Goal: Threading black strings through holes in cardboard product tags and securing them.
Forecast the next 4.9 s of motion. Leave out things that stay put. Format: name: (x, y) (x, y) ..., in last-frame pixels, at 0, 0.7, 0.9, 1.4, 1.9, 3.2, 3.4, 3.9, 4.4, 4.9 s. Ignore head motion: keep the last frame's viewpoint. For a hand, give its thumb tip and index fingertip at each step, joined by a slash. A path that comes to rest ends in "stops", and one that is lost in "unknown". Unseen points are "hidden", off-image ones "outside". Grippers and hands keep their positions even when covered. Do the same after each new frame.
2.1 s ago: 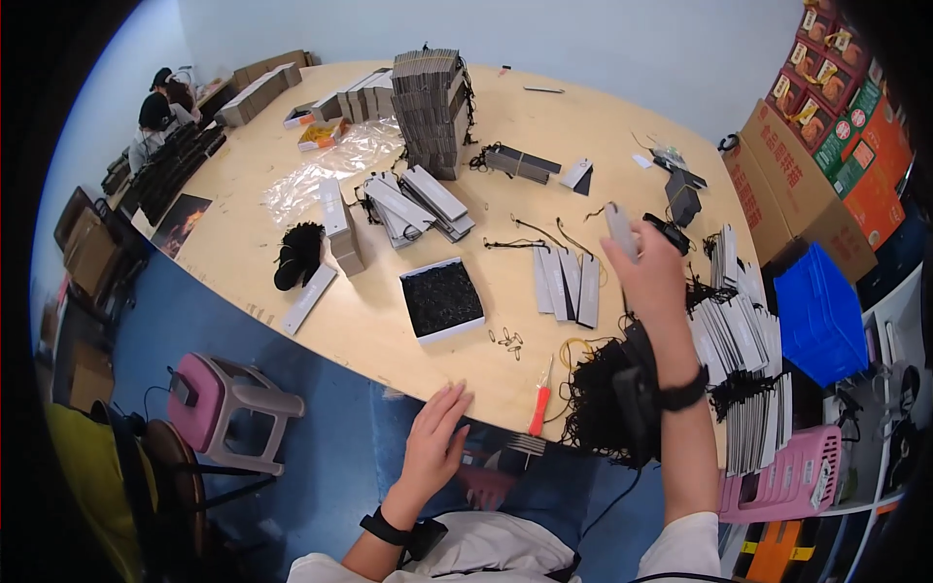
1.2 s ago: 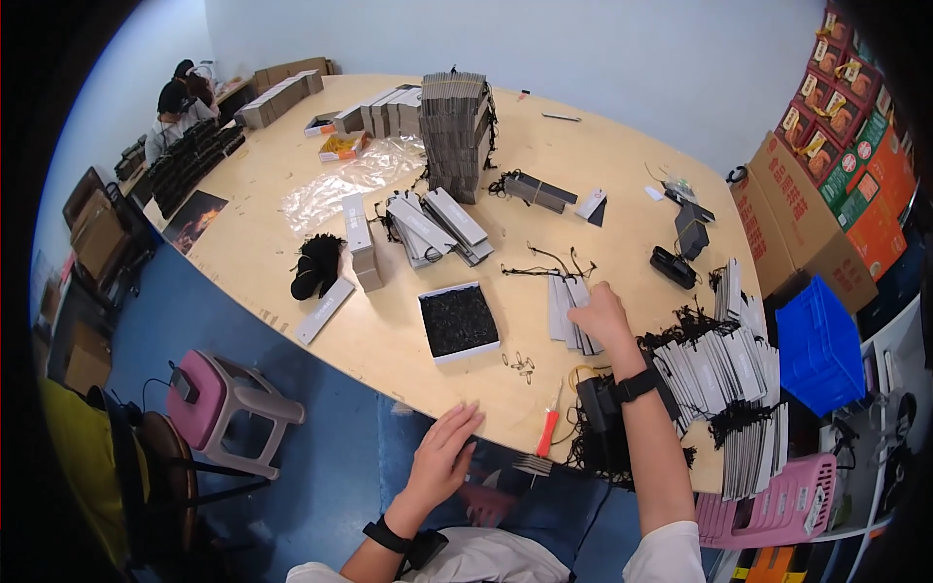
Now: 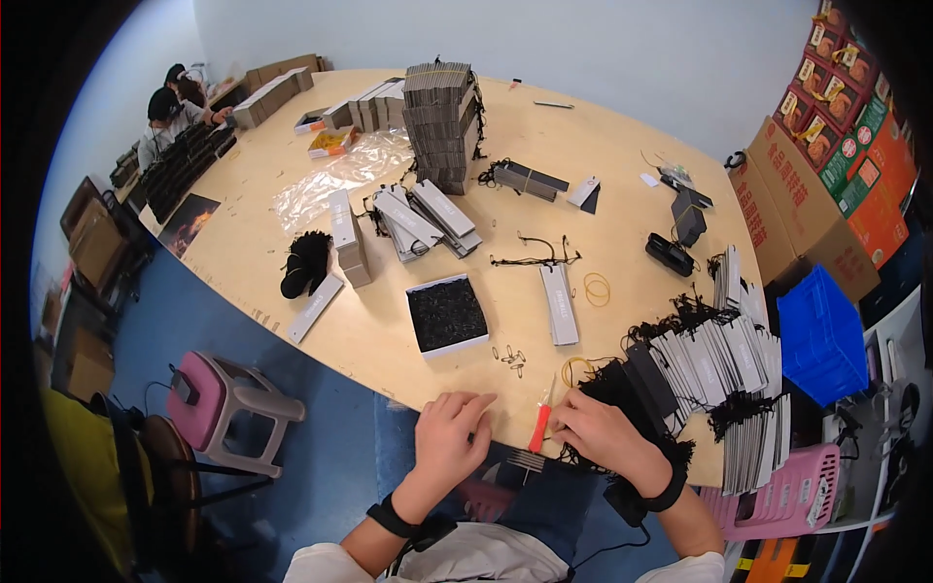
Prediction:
black string: hidden (592, 422) (567, 438) (560, 454) (557, 455) (529, 430) (518, 416) (538, 436) (562, 469) (568, 463)
small black safety pin: hidden (493, 357) (538, 424) (552, 454) (554, 456) (478, 401) (430, 383) (495, 432) hidden hidden
left hand: (483, 418)/(490, 398) (509, 379)/(503, 375) (533, 426)/(526, 423) (551, 458)/(544, 451) (553, 462)/(548, 456) (475, 400)/(470, 402) (431, 384)/(431, 390) (495, 430)/(491, 431) (558, 485)/(555, 481) (553, 497)/(552, 494)
right hand: (561, 434)/(563, 425) (603, 419)/(605, 408) (572, 445)/(575, 434) (567, 456)/(572, 446) (567, 460)/(567, 454) (594, 484)/(590, 474) (615, 462)/(613, 453) (610, 470)/(609, 434) (584, 473)/(569, 460) (591, 463)/(598, 458)

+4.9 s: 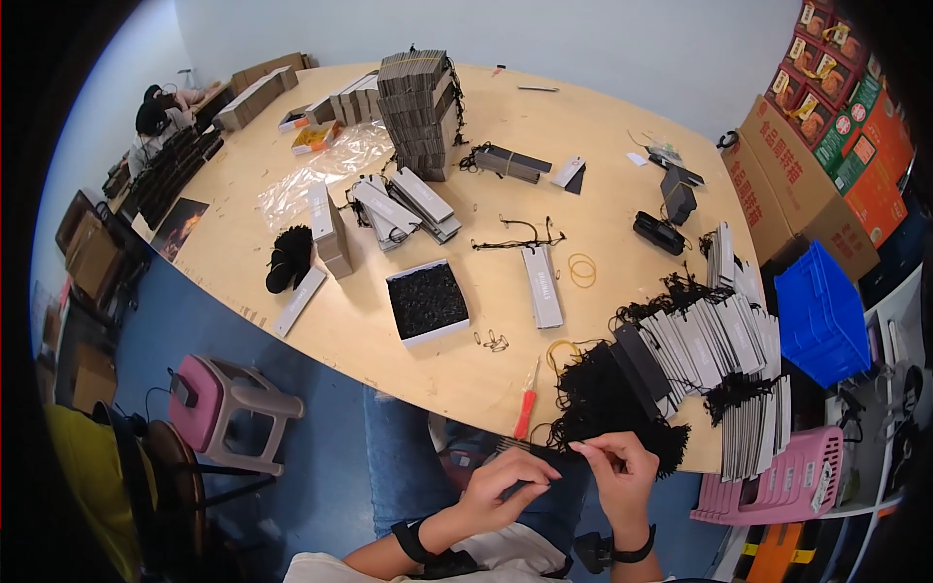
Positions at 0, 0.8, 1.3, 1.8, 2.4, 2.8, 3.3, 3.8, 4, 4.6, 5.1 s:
black string: (557, 450) (561, 482) (546, 492) (548, 491) (549, 479) (553, 475) (553, 475) (552, 478) (553, 486) (560, 473) (554, 479)
left hand: (542, 486)/(542, 483) (538, 492)/(539, 493) (535, 494)/(538, 495) (538, 494)/(542, 494) (537, 478)/(538, 477) (545, 479)/(550, 472) (542, 479)/(550, 473) (542, 481)/(550, 478) (543, 486)/(551, 484) (543, 488)/(552, 467) (531, 489)/(526, 483)
right hand: (581, 451)/(588, 445) (565, 486)/(571, 470) (549, 489)/(548, 482) (552, 484)/(551, 478) (560, 479)/(562, 473) (562, 474)/(567, 464) (560, 474)/(565, 463) (561, 479)/(557, 465) (557, 486)/(556, 474) (563, 475)/(572, 470) (572, 468)/(577, 467)

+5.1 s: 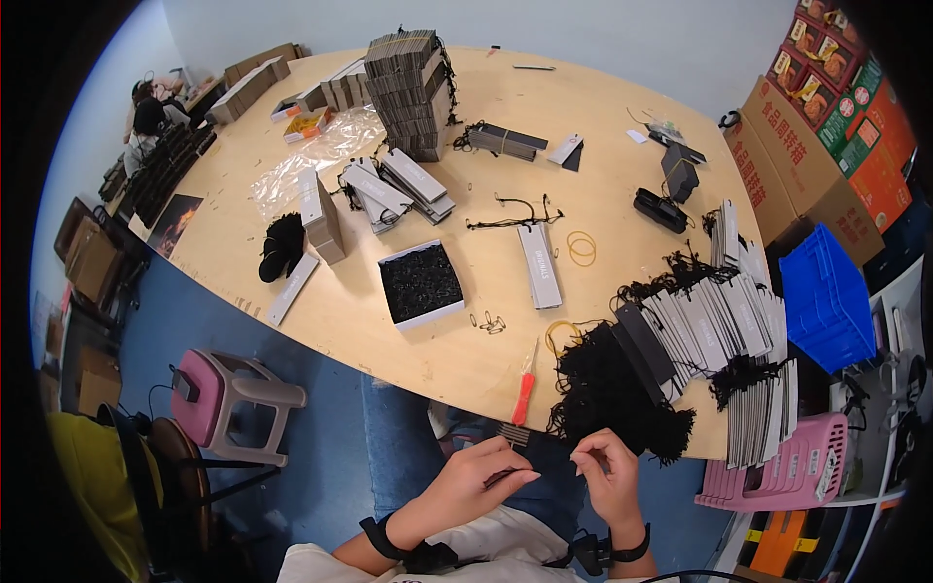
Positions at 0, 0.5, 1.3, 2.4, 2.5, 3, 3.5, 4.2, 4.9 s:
black string: (554, 466) (550, 461) (546, 466) (537, 457) (536, 457) (540, 455) (540, 459) (540, 460) (545, 449)
left hand: (530, 477)/(526, 470) (522, 463)/(521, 473) (541, 477)/(544, 466) (529, 463)/(531, 457) (529, 462)/(531, 453) (531, 461)/(531, 451) (532, 467)/(534, 460) (535, 468)/(539, 466) (538, 456)/(538, 445)
right hand: (573, 454)/(579, 454) (567, 457)/(575, 457) (550, 462)/(553, 458) (539, 465)/(547, 454) (540, 462)/(548, 453) (546, 460)/(546, 455) (553, 459)/(548, 449) (549, 462)/(550, 456) (552, 454)/(558, 447)

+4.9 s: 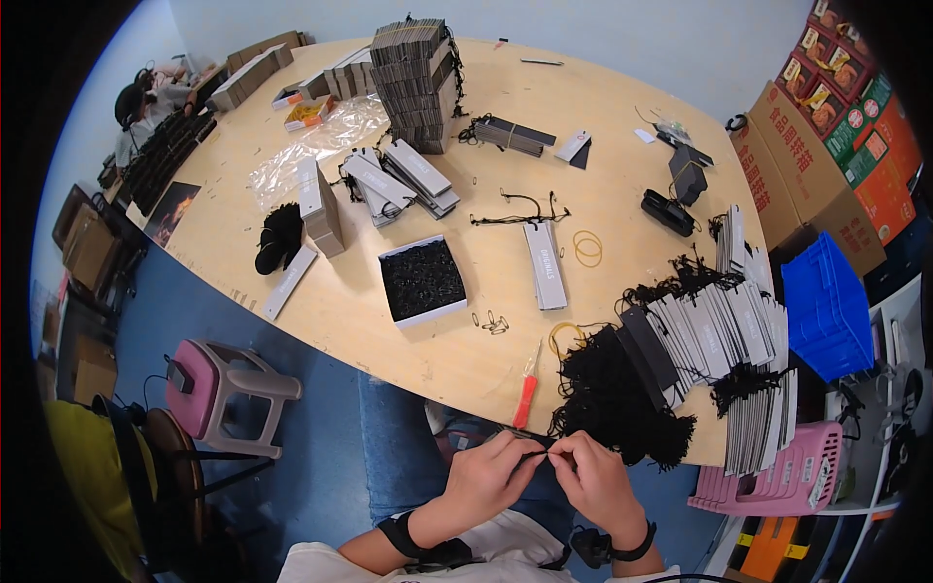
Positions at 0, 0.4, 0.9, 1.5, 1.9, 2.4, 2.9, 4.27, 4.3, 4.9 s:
left hand: (538, 460)/(538, 449) (536, 460)/(539, 447) (537, 468)/(536, 455) (538, 465)/(538, 453) (539, 468)/(546, 465) stops

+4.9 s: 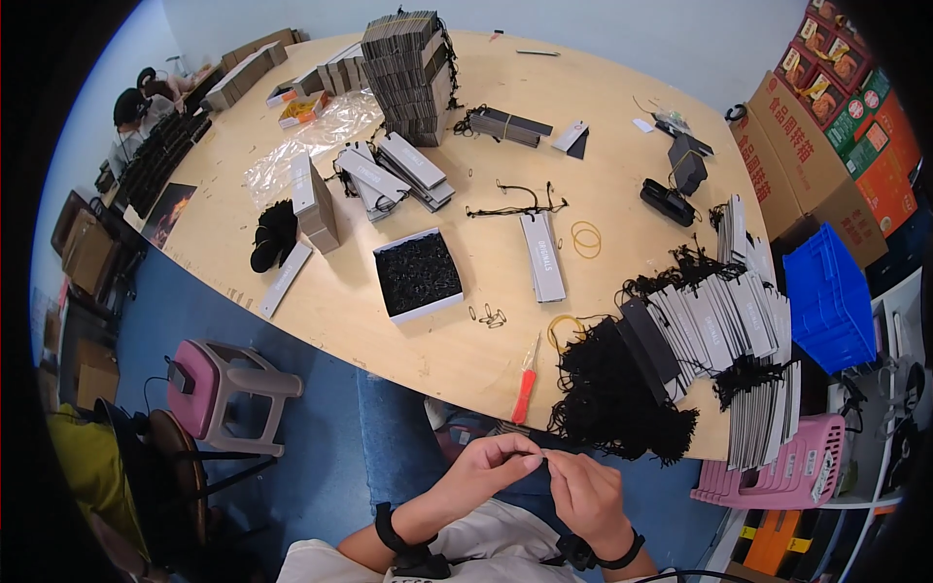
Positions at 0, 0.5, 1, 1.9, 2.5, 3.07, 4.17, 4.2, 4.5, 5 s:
black string: (544, 458) (546, 452) (548, 461) (551, 466) (549, 464) (552, 467) (556, 475) (555, 475) (555, 485) (549, 471)
left hand: (537, 460)/(546, 459) (538, 458)/(541, 456) (538, 465)/(542, 460) (541, 470)/(542, 466) (539, 467)/(540, 468) (540, 469)/(546, 466) (538, 475)/(551, 466) (537, 476)/(552, 466) (531, 484)/(548, 475) (494, 466)/(498, 456)
right hand: (550, 467)/(551, 453) (554, 460)/(554, 454) (555, 469)/(561, 464) (558, 471)/(561, 464) (556, 470)/(561, 462) (563, 474)/(563, 469) (557, 480)/(564, 475) (557, 481)/(564, 476) (560, 489)/(566, 482) (582, 484)/(594, 479)

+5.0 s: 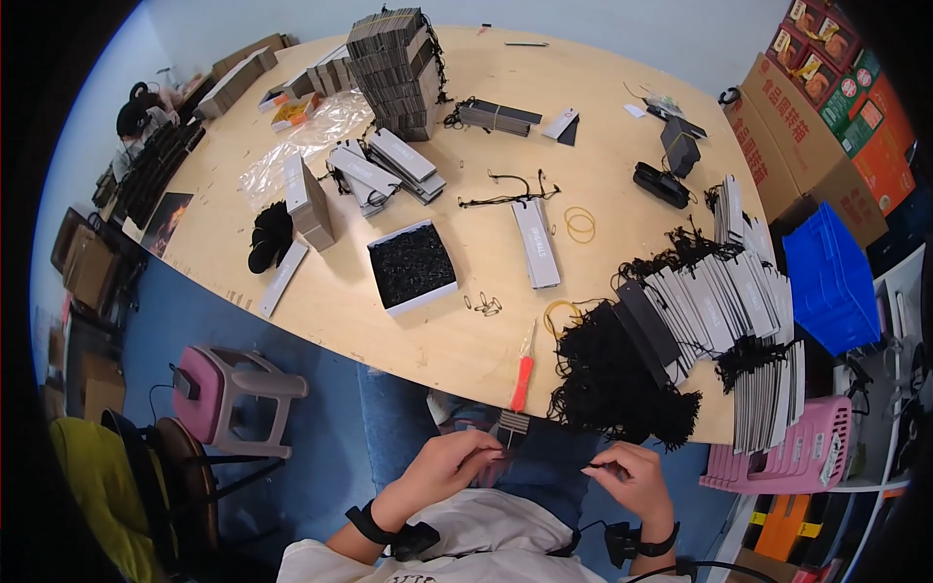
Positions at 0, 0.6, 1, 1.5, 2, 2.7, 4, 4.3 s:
black string: (551, 459) (564, 443) (563, 443) (528, 471) (505, 467) (507, 469) (537, 152) (518, 189)
grey cardboard tag: hidden hidden hidden hidden hidden (529, 460) (548, 200) (535, 238)
left hand: (495, 455)/(498, 446) (490, 437)/(504, 428) (498, 438)/(498, 429) (498, 472)/(500, 464) (491, 478)/(496, 471) (497, 465)/(498, 463) (449, 387)/(445, 361) (449, 380)/(445, 359)
right hand: (585, 471)/(596, 466) (609, 462)/(618, 459) (613, 457)/(615, 454) (551, 466)/(552, 457) (513, 469)/(511, 460) (520, 477)/(525, 455) (536, 218)/(573, 206) (542, 272)/(559, 255)

